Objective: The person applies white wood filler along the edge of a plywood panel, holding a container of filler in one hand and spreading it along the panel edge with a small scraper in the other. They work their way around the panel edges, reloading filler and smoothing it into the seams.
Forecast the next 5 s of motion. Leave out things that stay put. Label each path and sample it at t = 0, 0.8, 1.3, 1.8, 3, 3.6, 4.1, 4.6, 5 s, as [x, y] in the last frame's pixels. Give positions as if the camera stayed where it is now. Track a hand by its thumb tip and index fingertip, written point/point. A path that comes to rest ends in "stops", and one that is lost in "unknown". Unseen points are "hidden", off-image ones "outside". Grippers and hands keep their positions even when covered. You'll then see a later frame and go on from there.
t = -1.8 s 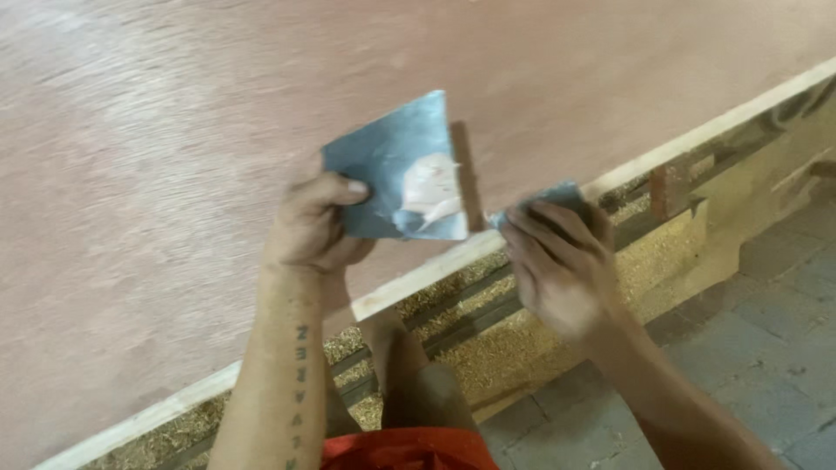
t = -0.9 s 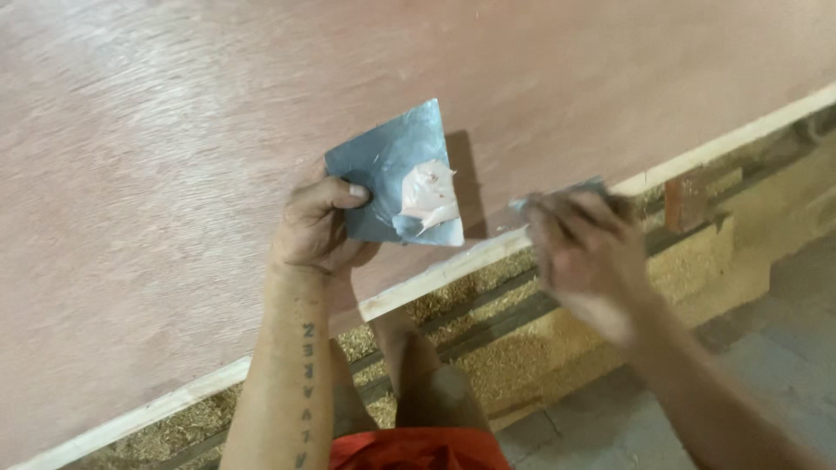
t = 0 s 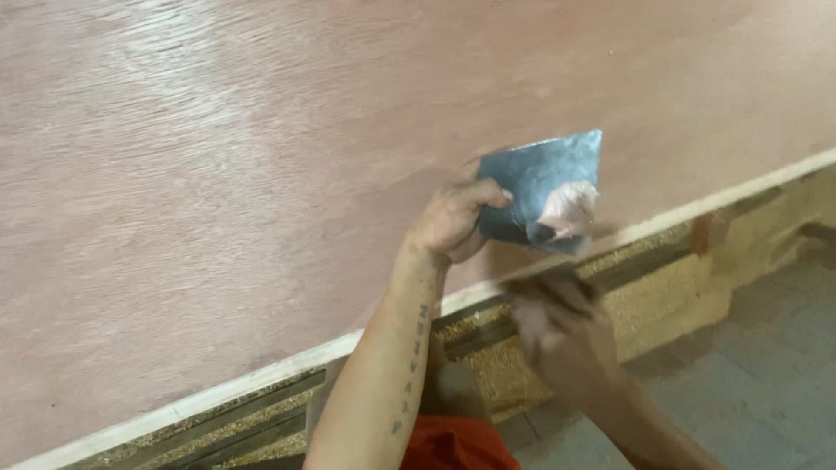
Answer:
metal scraper with lump of filler: [542, 191] [526, 197] [572, 173] [653, 124] [666, 147] [671, 151] [625, 152] [730, 125] [820, 130]
metal spreading scraper: [543, 282] [543, 298] [652, 214] [683, 204] [649, 241] [620, 243] [693, 216] [811, 170] outside
left hand: [504, 197]/[521, 158] [492, 203]/[510, 162] [546, 180]/[560, 157] [628, 138]/[629, 127] [629, 145]/[654, 116] [634, 145]/[656, 121] [605, 155]/[593, 132] [711, 135]/[708, 115] [804, 143]/[803, 134]
right hand: [534, 305]/[527, 303] [523, 301]/[505, 298] [618, 247]/[610, 237] [651, 236]/[647, 219] [621, 271]/[616, 256] [583, 299]/[576, 284] [665, 242]/[661, 232] [782, 207]/[780, 189] [834, 201]/[830, 183]

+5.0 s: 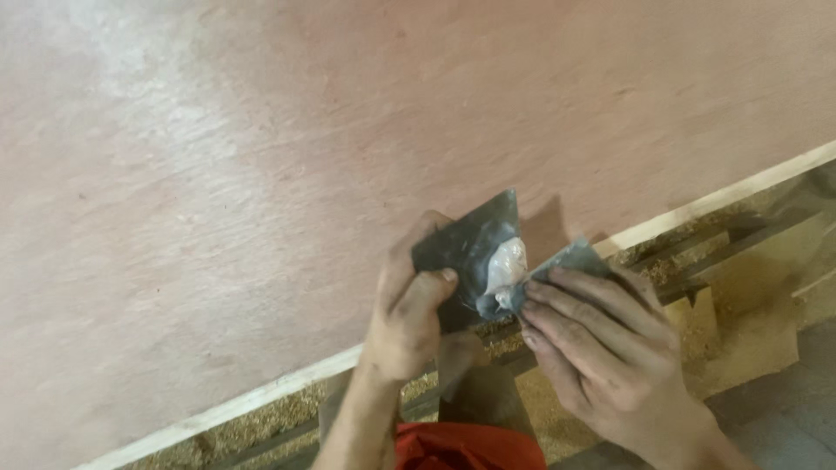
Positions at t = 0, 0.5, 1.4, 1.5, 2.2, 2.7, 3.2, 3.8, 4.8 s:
metal scraper with lump of filler: [475, 258] [408, 204] [387, 237] [378, 233] [554, 174] [530, 183] [590, 184] [656, 156] [627, 152]
metal spreading scraper: [567, 272] [495, 305] [530, 292] [538, 274] [629, 245] [703, 213] [758, 187] [818, 168] [822, 187]
left hand: [448, 278]/[461, 263] [374, 223]/[392, 205] [345, 237]/[377, 209] [347, 245]/[374, 220] [546, 199]/[536, 209] [506, 213]/[504, 216] [557, 210]/[561, 201] [632, 173]/[633, 168] [605, 185]/[603, 172]
right hand: [533, 331]/[530, 308] [480, 344]/[471, 322] [506, 313]/[502, 304] [515, 304]/[508, 294] [593, 276]/[587, 261] [652, 245]/[650, 235] [715, 224]/[706, 219] [781, 199]/[778, 184] [781, 209]/[770, 195]

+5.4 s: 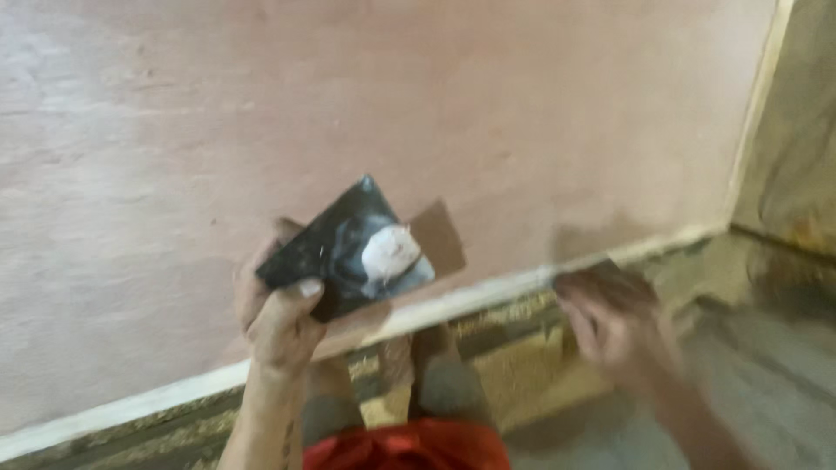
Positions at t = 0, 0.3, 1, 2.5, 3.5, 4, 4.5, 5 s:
metal scraper with lump of filler: [347, 252] [330, 261] [241, 233] [203, 197] [571, 170] [514, 179] [556, 175] [576, 173]
metal spreading scraper: [588, 277] [521, 300] [447, 330] [358, 400] [714, 245] [730, 229] [698, 257] [708, 225]
left hand: [303, 291]/[313, 274] [284, 294]/[295, 274] [190, 281]/[211, 248] [163, 243]/[154, 184] [540, 193]/[547, 178] [483, 170]/[492, 132] [517, 169]/[537, 139] [531, 165]/[552, 137]
right hand: [566, 287]/[559, 279] [512, 302]/[498, 304] [418, 326]/[413, 318] [357, 414]/[366, 396] [672, 261]/[673, 244] [693, 255]/[698, 240] [665, 269]/[658, 252] [676, 247]/[674, 244]

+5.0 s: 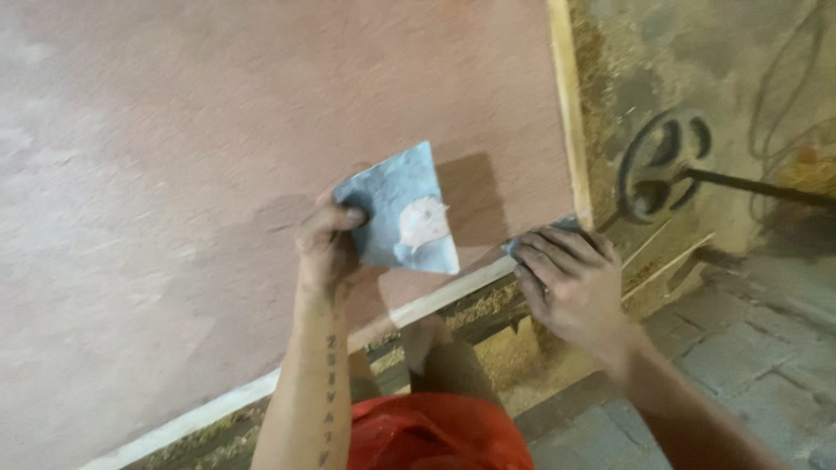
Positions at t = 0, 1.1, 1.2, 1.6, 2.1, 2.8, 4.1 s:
metal scraper with lump of filler: [400, 211] [105, 310] [92, 317] [103, 311] [114, 295] outside outside
metal spreading scraper: [546, 238] [429, 294] [414, 319] [354, 358] [273, 370] [177, 429] outside
left hand: [345, 216]/[372, 180] [36, 338]/[73, 290] [14, 342]/[55, 286] [30, 328]/[66, 281] [45, 310]/[69, 269] outside outside
right hand: [517, 265]/[519, 260] [408, 312]/[410, 299] [388, 351]/[396, 336] [335, 384]/[338, 366] [238, 398]/[247, 388] [150, 458]/[161, 442] outside

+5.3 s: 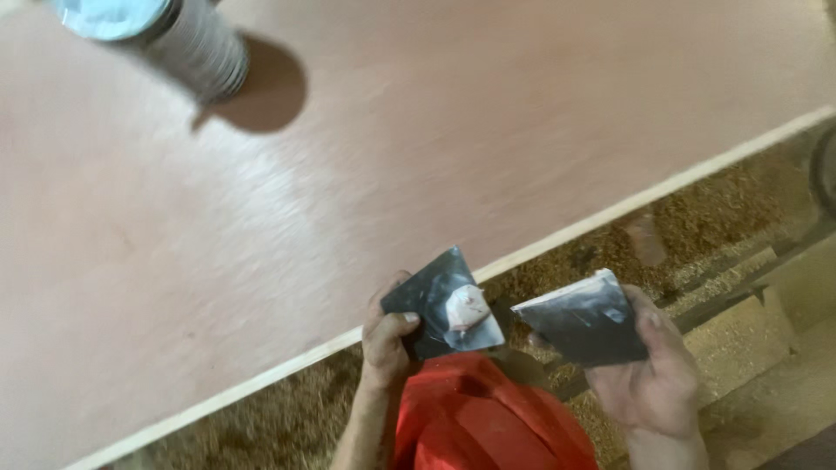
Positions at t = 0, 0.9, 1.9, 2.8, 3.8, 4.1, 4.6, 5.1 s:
metal scraper with lump of filler: [444, 307] [835, 339] outside outside [729, 99] [728, 109] [730, 106] [710, 114]
metal spreading scraper: [588, 321] outside outside outside outside outside outside outside
left hand: [405, 321]/[417, 300] [805, 333]/[822, 316] outside outside [717, 84]/[716, 85] [712, 90]/[714, 96] [715, 88]/[718, 93] [701, 93]/[696, 102]
right hand: [646, 315]/[595, 303] outside outside outside outside outside outside outside

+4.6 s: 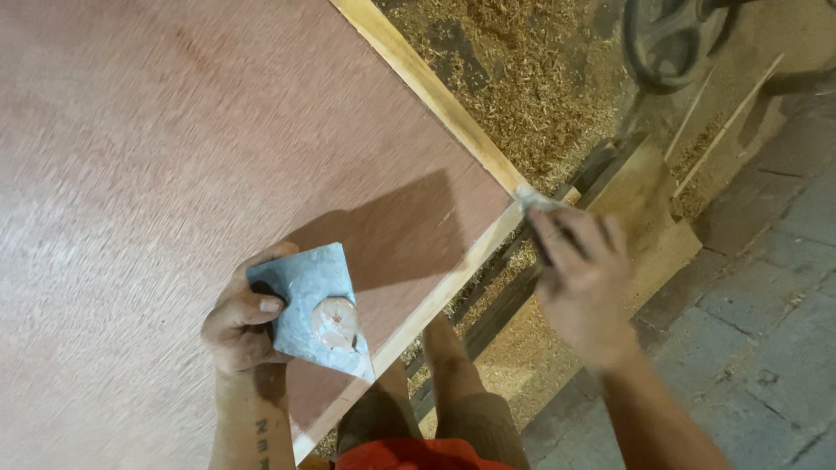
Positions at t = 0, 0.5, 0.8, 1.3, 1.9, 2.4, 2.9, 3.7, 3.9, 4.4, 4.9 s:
metal scraper with lump of filler: [313, 308] [300, 313] [296, 308] [447, 329] [825, 361] outside outside outside outside outside outside
metal spreading scraper: [549, 230] [558, 229] [548, 212] [619, 309] outside hidden outside outside outside outside outside
left hand: [264, 305]/[297, 269] [253, 309]/[287, 271] [248, 304]/[283, 268] [408, 346]/[408, 303] [831, 419]/[763, 308] outside outside outside outside outside outside
right hand: [560, 244]/[537, 208] [565, 257]/[539, 222] [557, 238]/[525, 215] [625, 334]/[631, 278] outside outside outside outside outside outside outside

